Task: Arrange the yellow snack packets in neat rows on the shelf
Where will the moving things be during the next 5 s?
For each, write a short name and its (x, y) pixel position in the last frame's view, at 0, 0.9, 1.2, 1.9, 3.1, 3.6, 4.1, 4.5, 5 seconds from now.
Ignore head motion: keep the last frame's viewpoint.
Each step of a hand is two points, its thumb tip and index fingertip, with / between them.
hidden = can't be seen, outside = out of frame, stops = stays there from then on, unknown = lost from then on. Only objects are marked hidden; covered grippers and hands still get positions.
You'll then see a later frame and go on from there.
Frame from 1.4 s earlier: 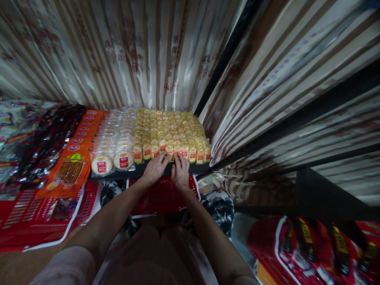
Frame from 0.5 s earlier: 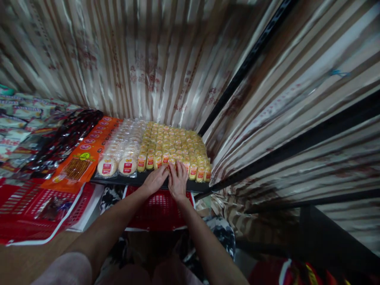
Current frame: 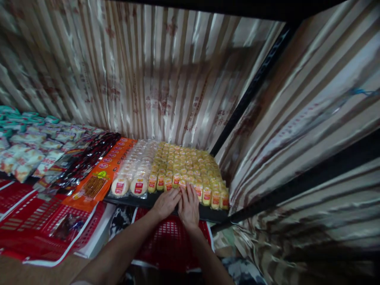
left hand: (179, 200)/(183, 194) (178, 201)/(182, 197) (174, 199)/(180, 194) (168, 193)/(170, 183) unknown
right hand: (184, 198)/(182, 186) (183, 199)/(184, 187) (183, 198)/(185, 187) (183, 198)/(184, 187) (182, 198)/(184, 187) (183, 199)/(184, 187) (185, 199)/(183, 189) (181, 199)/(182, 188) (181, 190)/(187, 180)

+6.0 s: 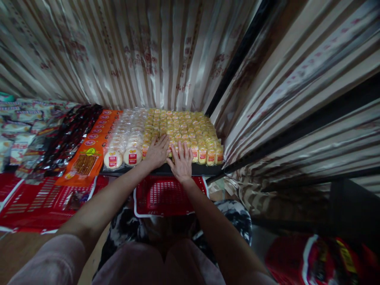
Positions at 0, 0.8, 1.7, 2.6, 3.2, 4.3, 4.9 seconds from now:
left hand: (170, 151)/(171, 140) (156, 149)/(154, 137) (151, 162)/(147, 150) (154, 167)/(154, 155) stops
right hand: (168, 159)/(172, 145) (165, 160)/(174, 145) (166, 159)/(173, 145) (166, 159)/(173, 146) (170, 157)/(174, 144) (142, 133)/(148, 126) (169, 169)/(165, 160)

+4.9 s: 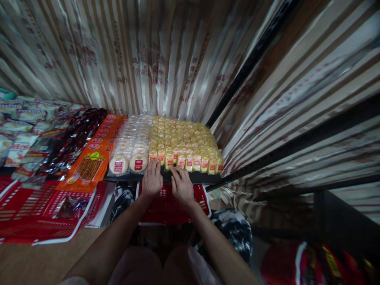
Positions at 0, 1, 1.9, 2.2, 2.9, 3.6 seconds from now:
left hand: (158, 174)/(160, 162) (166, 179)/(171, 170) (173, 213)/(182, 204) (164, 255)/(175, 247) (149, 255)/(158, 244) outside
right hand: (174, 176)/(170, 167) (184, 180)/(184, 166) (193, 181)/(194, 169) (206, 177)/(213, 167) (209, 175)/(214, 166) (177, 226)/(174, 214)

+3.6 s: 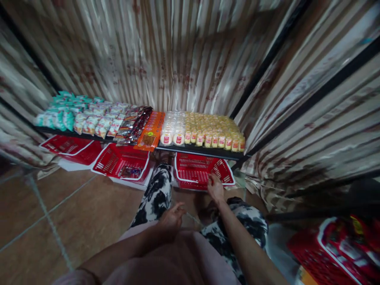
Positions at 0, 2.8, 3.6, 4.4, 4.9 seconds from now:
dark red and silver foil snack packet: (131, 172) (131, 172) (131, 172) (131, 172) (122, 164)
right hand: (210, 180)/(207, 175) (94, 202)/(102, 197) unknown

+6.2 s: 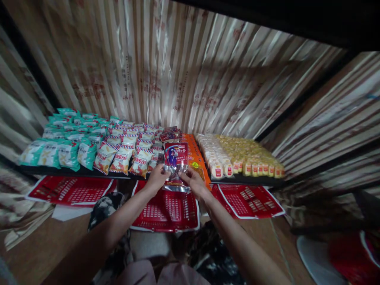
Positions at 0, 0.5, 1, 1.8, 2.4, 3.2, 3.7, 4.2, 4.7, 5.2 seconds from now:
dark red and silver foil snack packet: (176, 161) (174, 153) (182, 148) (192, 151) (177, 150) (194, 135) (174, 131) (182, 125) (176, 134) (175, 135)
left hand: (171, 172)/(170, 169) (179, 155)/(176, 150) (177, 149)/(177, 148) (179, 144)/(178, 141) (173, 137)/(174, 141) (179, 150)/(177, 145) (181, 155)/(177, 148) (181, 159)/(178, 151) (182, 160)/(180, 151) (181, 163)/(184, 158)
right hand: (179, 174)/(178, 171) (177, 162)/(176, 155) (186, 148)/(186, 152) (195, 148)/(195, 151) (180, 150)/(183, 142) (198, 133)/(199, 129) (178, 129)/(177, 125) (187, 124)/(185, 121) (182, 131)/(179, 129) unknown

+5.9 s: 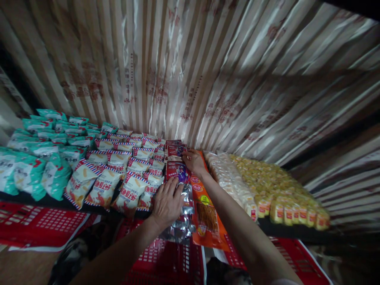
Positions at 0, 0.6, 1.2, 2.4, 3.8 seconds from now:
left hand: (182, 196)/(183, 186) (183, 195)/(180, 180) (182, 194)/(179, 180) (184, 199)/(180, 183) (160, 235)/(172, 228)
right hand: (185, 156)/(182, 153) (174, 156)/(171, 154) (165, 158)/(169, 156) (168, 158)/(169, 155) (172, 202)/(166, 192)

